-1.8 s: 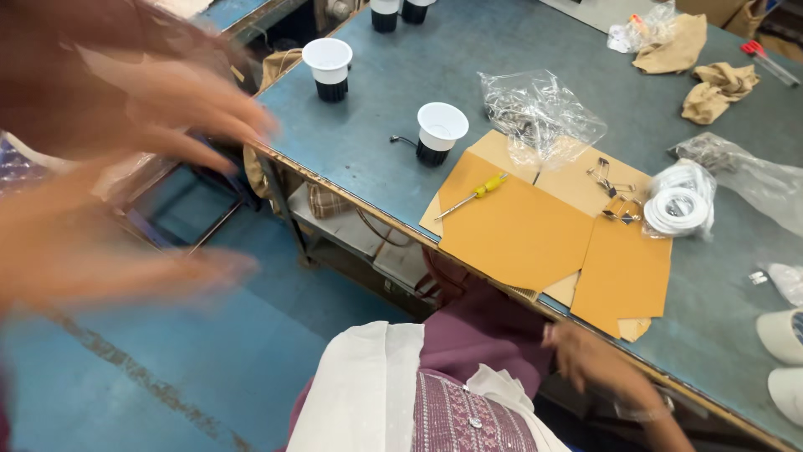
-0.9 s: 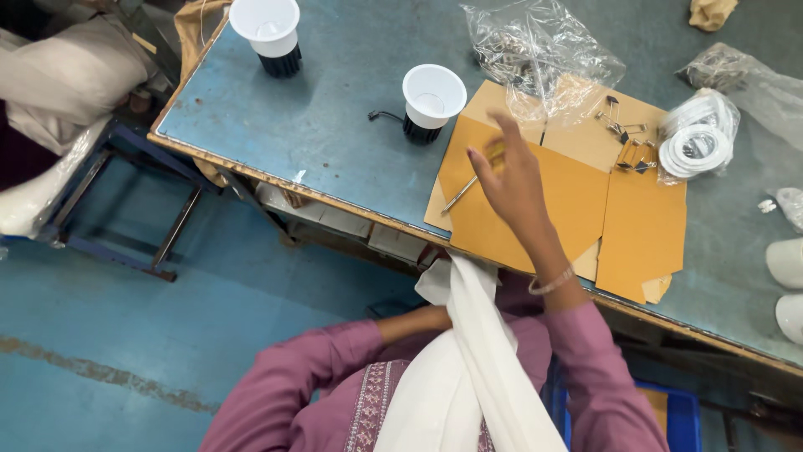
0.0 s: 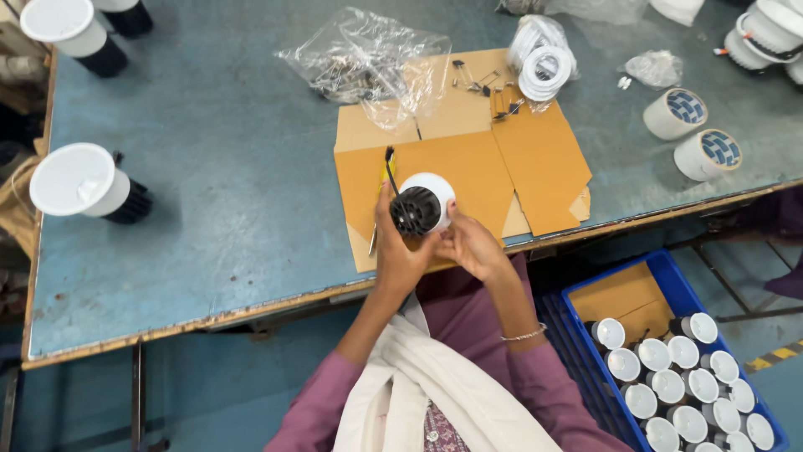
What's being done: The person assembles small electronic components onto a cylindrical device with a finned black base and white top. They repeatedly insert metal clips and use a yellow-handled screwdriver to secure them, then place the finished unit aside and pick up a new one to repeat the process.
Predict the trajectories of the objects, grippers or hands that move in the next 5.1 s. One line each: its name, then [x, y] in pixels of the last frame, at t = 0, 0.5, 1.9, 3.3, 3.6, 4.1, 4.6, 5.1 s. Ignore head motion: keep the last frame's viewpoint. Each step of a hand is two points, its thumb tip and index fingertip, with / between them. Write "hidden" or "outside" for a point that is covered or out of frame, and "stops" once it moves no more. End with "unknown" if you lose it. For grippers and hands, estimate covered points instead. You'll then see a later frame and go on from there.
white downlight with black finned base: [420, 206] [442, 189] [457, 201] [428, 204] [440, 197] [436, 198] [442, 202] [443, 206]
metal spring clip: [507, 109] [516, 114] [560, 257] [470, 240] [460, 232] [440, 231] [443, 236] [441, 237]
left hand: [436, 232]/[388, 187] [461, 210]/[432, 159] [586, 241]/[589, 232] [438, 216]/[435, 173] [434, 223]/[436, 177] [431, 224]/[436, 184] [440, 201]/[442, 188] [439, 207]/[440, 197]
right hand: [453, 203]/[436, 214] [514, 127]/[511, 119] [603, 251]/[590, 259] [481, 236]/[462, 226] [476, 227]/[455, 227] [455, 225]/[439, 227] [456, 227]/[442, 234] [456, 232]/[444, 240]

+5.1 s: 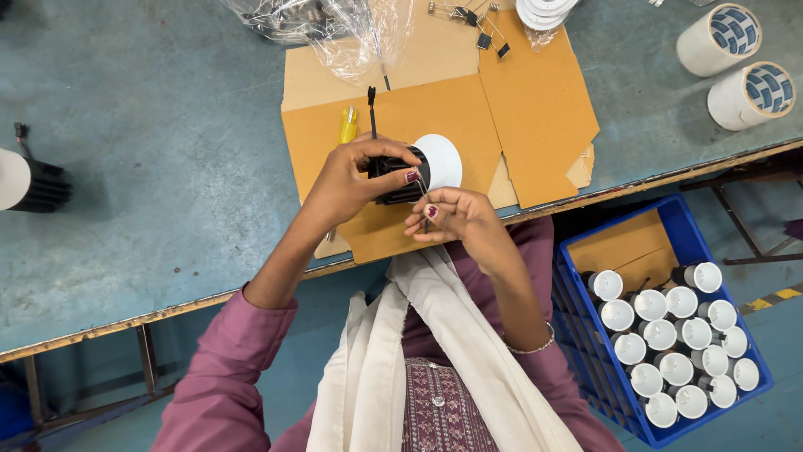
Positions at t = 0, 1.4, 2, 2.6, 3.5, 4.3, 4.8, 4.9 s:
white downlight with black finned base: [417, 169] [438, 175] [431, 173] [426, 176] [395, 186] [390, 189] stops
yellow-handled screwdriver: [348, 133] [348, 133] [348, 133] [348, 133] [360, 152] [400, 146] [422, 156] [425, 155]
metal spring clip: [423, 195] [453, 183] [442, 180] [445, 184] [415, 200] stops
left hand: [409, 178]/[412, 162] [433, 189]/[442, 167] [428, 186]/[435, 169] [387, 143]/[387, 109] [306, 88]/[347, 145] [389, 112]/[388, 155] [453, 121]/[405, 161] [458, 121]/[408, 161]
right hand: [430, 205]/[417, 213] [457, 193]/[446, 156] [451, 183]/[441, 158] [443, 195]/[460, 188] [412, 208]/[419, 205] [406, 205]/[412, 203] [410, 208]/[415, 205] [412, 208]/[415, 206]

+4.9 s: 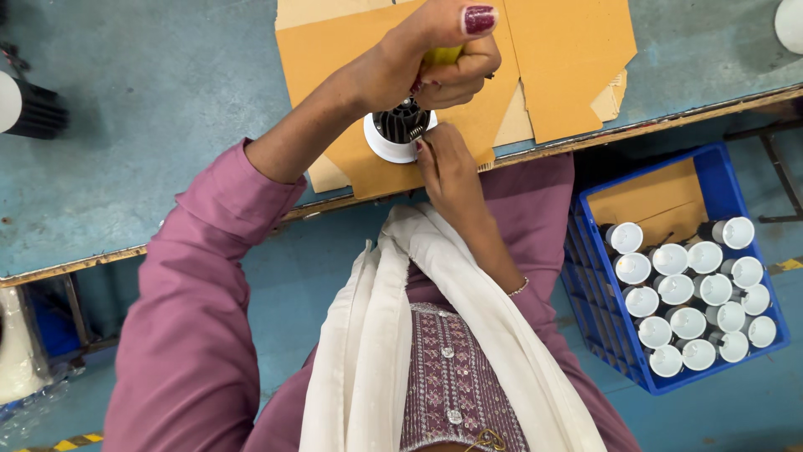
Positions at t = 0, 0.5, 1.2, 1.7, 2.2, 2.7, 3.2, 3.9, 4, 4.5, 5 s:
white downlight with black finned base: [400, 127] [404, 126] [418, 92] [430, 76] [430, 76] [430, 76] [430, 76] [430, 76] [430, 76] [430, 76] [440, 98]
yellow-handled screwdriver: [430, 68] [429, 47] [375, 41] [360, 89] [325, 102] [332, 107] stops
metal spring clip: hidden hidden hidden hidden outside [434, 155] [431, 166] [461, 183] [458, 184] [480, 156] [513, 149]
left hand: [470, 15]/[412, 78] outside/[405, 56] [362, 28]/[376, 74] [406, 134]/[383, 103] [350, 113]/[340, 98] [439, 165]/[444, 148] [441, 166]/[426, 173] [441, 163]/[442, 168] [437, 162]/[439, 169] [453, 144]/[444, 60] [474, 117]/[503, 18]
right hand: [421, 144]/[425, 142] [435, 133]/[432, 146] [419, 107]/[446, 49] outside outside [442, 164]/[439, 158] [446, 191]/[433, 190] [478, 171]/[470, 169] [473, 173]/[464, 173] [476, 174]/[460, 160] [520, 167]/[502, 161]

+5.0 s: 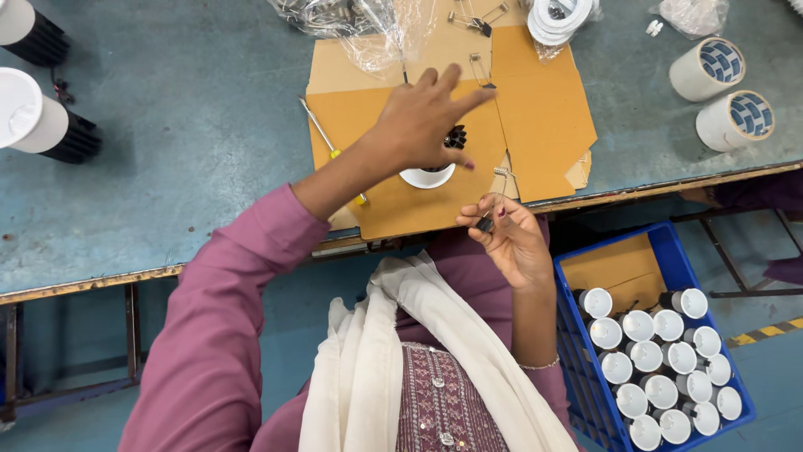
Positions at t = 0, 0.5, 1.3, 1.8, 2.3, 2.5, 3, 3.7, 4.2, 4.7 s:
white downlight with black finned base: [433, 156] [452, 146] [438, 156] [434, 164] [437, 163] [439, 162] [476, 160] [484, 160] [487, 172] [479, 179]
metal spring clip: [494, 197] [493, 188] [441, 181] [437, 184] [438, 184] [442, 176] [474, 178] [487, 177] [511, 172] [497, 184]
left hand: [461, 171]/[485, 98] [438, 169]/[446, 125] [423, 181]/[433, 146] [427, 170]/[431, 154] [426, 174]/[429, 158] [430, 174]/[433, 158] [460, 182]/[467, 161] [470, 175]/[481, 156] [503, 163]/[508, 152] [485, 175]/[496, 165]
right hand: [501, 211]/[485, 207] [497, 203]/[487, 203] [443, 190]/[434, 201] [438, 198]/[427, 207] [438, 200]/[436, 202] [447, 189]/[457, 168] [487, 187]/[472, 143] [498, 182]/[483, 145] [509, 178]/[503, 156] [507, 188]/[500, 180]

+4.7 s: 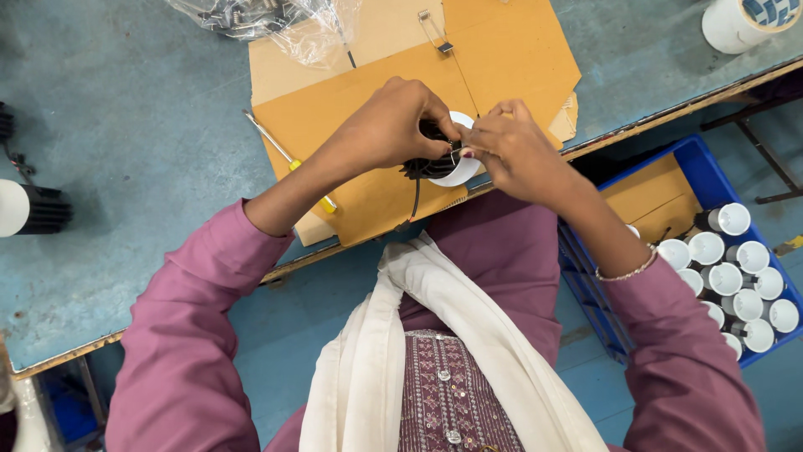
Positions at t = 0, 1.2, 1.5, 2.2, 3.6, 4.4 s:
white downlight with black finned base: [443, 149] [393, 161] [372, 171] [369, 173] [378, 180] hidden
yellow-handled screwdriver: [294, 163] [294, 163] [294, 163] [255, 156] [417, 189] [392, 140]
metal spring clip: [459, 153] [423, 155] [407, 178] [402, 182] hidden [420, 205]
left hand: [441, 147]/[452, 132] [403, 136]/[407, 105] [289, 151]/[310, 118] [157, 133]/[255, 160] [443, 188]/[416, 194] [419, 137]/[418, 178]
right hand: [472, 154]/[463, 146] [426, 167]/[433, 153] [404, 183]/[413, 183] [401, 189]/[404, 184] [419, 224]/[419, 207] [420, 208]/[421, 214]

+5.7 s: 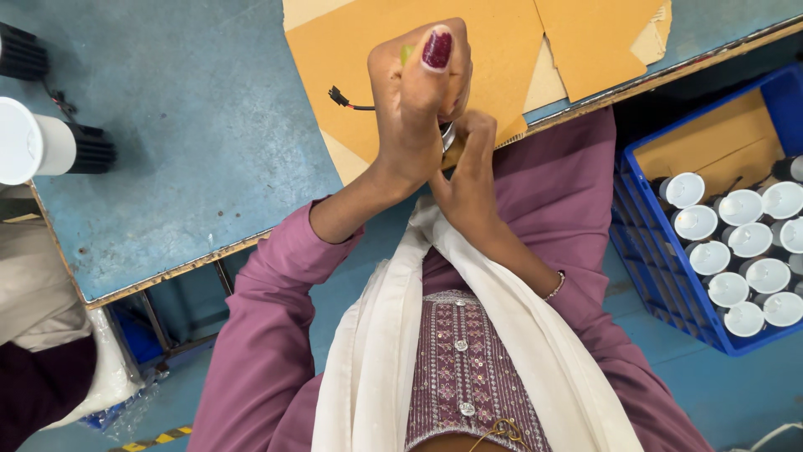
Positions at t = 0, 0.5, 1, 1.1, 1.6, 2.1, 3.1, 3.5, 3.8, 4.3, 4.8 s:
white downlight with black finned base: hidden [516, 65] outside outside [406, 122] stops
white downlight with black finned base: [45, 143] [45, 143] [45, 143] [45, 143] [62, 148] [194, 79] [192, 258] stops
yellow-handled screwdriver: [409, 55] [393, 123] [366, 95] [363, 95] [363, 95] [315, 117] [391, 65] stops
metal spring clip: hidden hidden outside outside outside outside outside outside [505, 50] [420, 196] [429, 199]
left hand: [440, 41]/[439, 100] [450, 156]/[406, 131] [394, 110]/[371, 79] [329, 95]/[285, 65] [91, 127]/[30, 147] [216, 127]/[154, 66] outside/[564, 417] [540, 380]/[560, 337] outside [409, 211]/[411, 208] [404, 196]/[410, 219]
right hand: [427, 152]/[454, 119] [564, 44]/[538, 20] outside outside outside [359, 125]/[353, 107] outside outside [510, 73]/[503, 72] [421, 218]/[420, 202] [430, 207]/[431, 196]

